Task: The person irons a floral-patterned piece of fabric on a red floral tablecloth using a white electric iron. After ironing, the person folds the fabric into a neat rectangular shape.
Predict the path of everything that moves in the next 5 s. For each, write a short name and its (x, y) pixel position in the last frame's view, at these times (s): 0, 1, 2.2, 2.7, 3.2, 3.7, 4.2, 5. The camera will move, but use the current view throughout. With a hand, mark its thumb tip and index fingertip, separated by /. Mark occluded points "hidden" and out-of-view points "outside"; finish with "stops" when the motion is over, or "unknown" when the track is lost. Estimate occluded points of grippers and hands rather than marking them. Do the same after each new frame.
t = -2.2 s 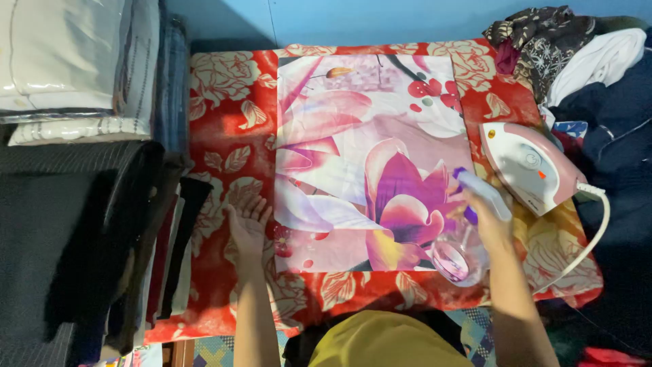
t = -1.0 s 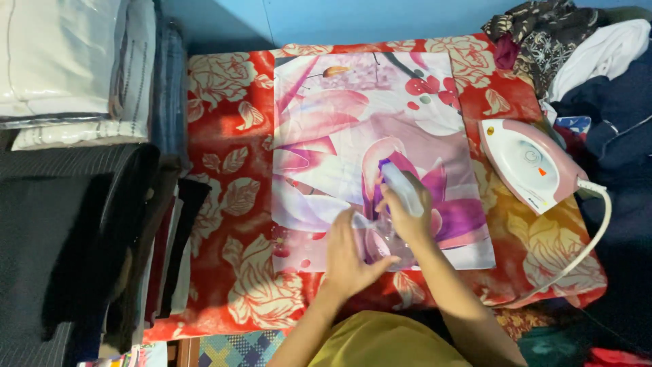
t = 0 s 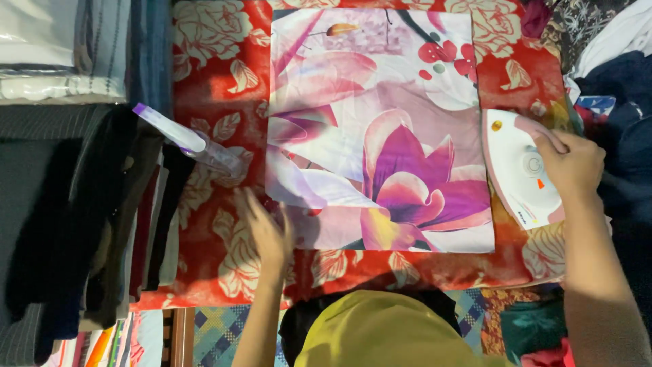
white and pink electric iron: (530, 168) (319, 219) (375, 228) (403, 229) (418, 227) (465, 226) (445, 222) (337, 179)
left hand: (285, 205)/(249, 190) (277, 243)/(254, 229) (305, 212)/(296, 186) (320, 216)/(302, 187) (322, 215)/(304, 187) (324, 216)/(305, 187) (323, 215)/(305, 187) (311, 213)/(282, 193)
right hand: (541, 137)/(553, 134) (297, 222)/(301, 204) (358, 234)/(361, 214) (380, 239)/(386, 223) (394, 227)/(407, 213) (445, 218)/(460, 209) (420, 217)/(436, 206) (311, 172)/(324, 160)

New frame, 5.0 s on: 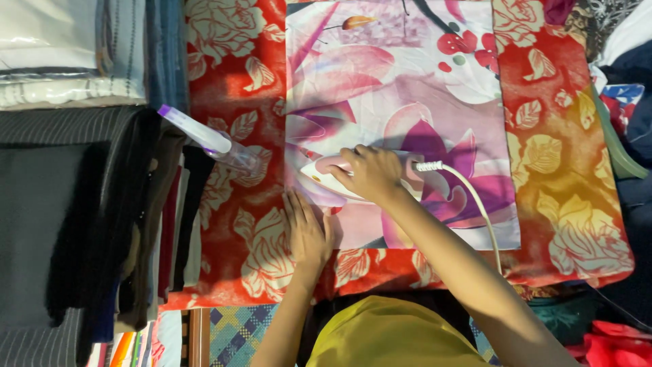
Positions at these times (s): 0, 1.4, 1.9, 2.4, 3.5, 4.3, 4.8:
white and pink electric iron: (363, 175) (352, 177) (370, 126) (390, 143) (424, 122) (452, 171) (471, 140)
left hand: (329, 211)/(299, 192) (320, 209)/(290, 191) (325, 211)/(303, 188) (324, 209)/(303, 187) (362, 195)/(340, 168) (364, 196)/(342, 168) (438, 224)/(429, 187)
right hand: (331, 169)/(344, 156) (320, 184)/(335, 167) (343, 111)/(361, 104) (365, 132)/(384, 129) (404, 97)/(429, 105) (432, 157)/(454, 164) (457, 114)/(480, 128)

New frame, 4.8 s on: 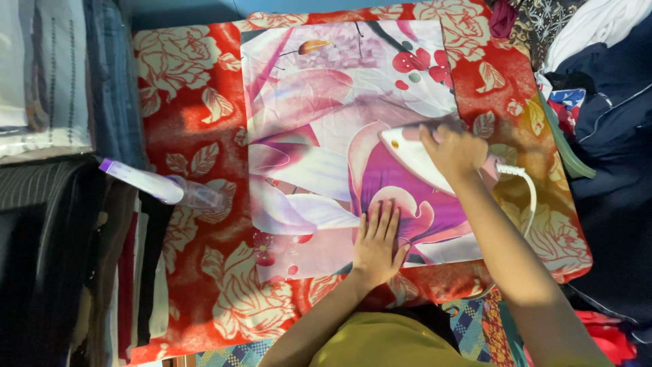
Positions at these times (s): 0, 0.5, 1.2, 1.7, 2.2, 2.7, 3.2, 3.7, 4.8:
white and pink electric iron: (436, 155) (437, 130) (455, 196) (465, 193) (472, 181) (354, 202) (398, 161) (463, 159) (295, 139)
left hand: (410, 245)/(398, 208) (409, 247)/(394, 207) (403, 240)/(379, 206) (400, 239)/(379, 207) (394, 240)/(374, 209) (326, 248)/(290, 227) (324, 248)/(287, 227) (323, 245)/(286, 225) (315, 238)/(278, 214)
right hand: (420, 131)/(444, 142) (425, 102)/(444, 113) (436, 189)/(459, 191) (454, 167)/(473, 179) (466, 146)/(482, 159) (335, 196)/(340, 175) (388, 142)/(400, 127) (456, 133)/(466, 127) (266, 140)/(296, 123)

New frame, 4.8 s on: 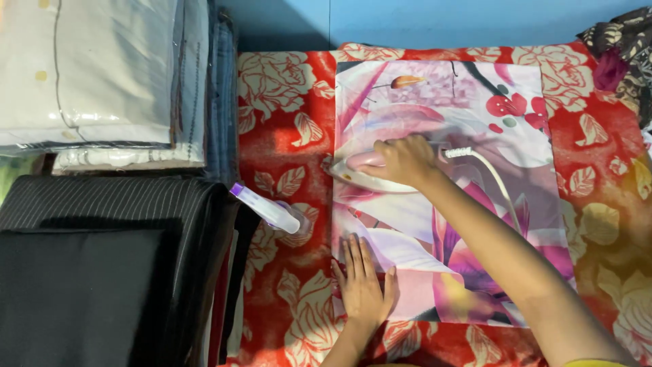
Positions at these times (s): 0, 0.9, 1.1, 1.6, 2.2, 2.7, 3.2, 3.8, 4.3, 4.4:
white and pink electric iron: (387, 168) (386, 169) (387, 195) (375, 194) (429, 179) (489, 202) (461, 183) (469, 180) (541, 208) (546, 212)
right hand: (359, 166)/(389, 153) (357, 158)/(389, 149) (356, 205)/(384, 182) (351, 186)/(376, 177) (405, 166)/(429, 161) (474, 192)/(500, 190) (441, 165)/(455, 155) (446, 162)/(474, 161) (528, 179)/(559, 196) (532, 185)/(562, 200)

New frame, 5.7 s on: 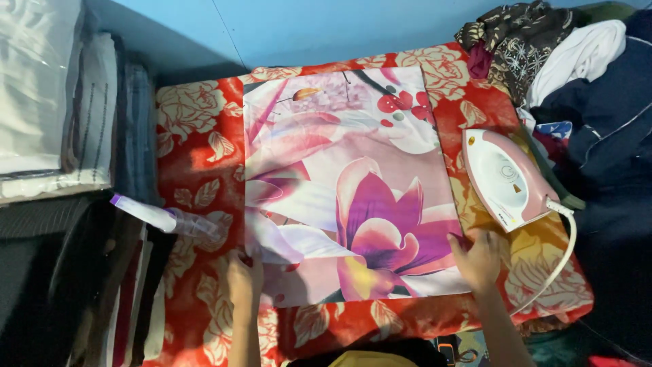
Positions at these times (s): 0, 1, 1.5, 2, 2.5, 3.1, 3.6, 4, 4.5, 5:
white and pink electric iron: (506, 177) (506, 177) (506, 177) (511, 177) (439, 185) (431, 147) (387, 144) (347, 145) (299, 154) (282, 159)
pink and purple floral fabric: (348, 183) (364, 243) (355, 241) (359, 229) stops
left hand: (256, 252)/(246, 258) (264, 346)/(232, 334) (304, 352)/(302, 319) (347, 269)/(314, 240) (319, 218)/(293, 197) (313, 218)/(283, 198) (314, 218)/(281, 199) (313, 217)/(279, 199) (308, 217)/(275, 200) (299, 226)/(267, 209)
right hand: (450, 239)/(466, 237) (493, 337)/(509, 330) (468, 348)/(468, 339) (508, 161)/(530, 151) (442, 175)/(438, 151) (438, 134)/(433, 119) (386, 135)/(393, 128) (346, 137)/(352, 130) (299, 152)/(301, 140) (282, 154)/(282, 144)

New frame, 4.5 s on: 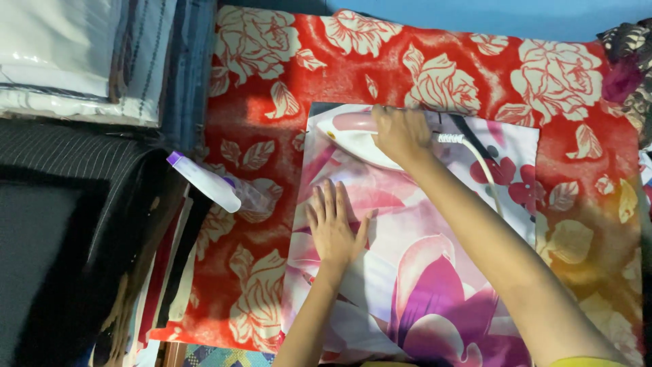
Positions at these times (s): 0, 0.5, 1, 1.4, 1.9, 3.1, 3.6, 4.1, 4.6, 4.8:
white and pink electric iron: (374, 135) (354, 134) (357, 149) (358, 161) (357, 193) (349, 218) (405, 173) (412, 239) (484, 189) (468, 212)
left hand: (373, 214)/(339, 183) (358, 220)/(327, 190) (342, 241)/(310, 211) (337, 250)/(306, 220) (331, 254)/(295, 230) (319, 260)/(284, 236) (340, 251)/(316, 221) (333, 241)/(318, 217) (353, 246)/(335, 214) (352, 247)/(334, 213)
right hand: (376, 133)/(383, 119) (358, 130)/(361, 117) (360, 139)/(362, 132) (354, 150)/(362, 142) (359, 193)/(362, 185) (352, 213)/(349, 205) (410, 161)/(416, 156) (421, 242)/(419, 224) (493, 178)/(509, 176) (476, 207)/(484, 199)

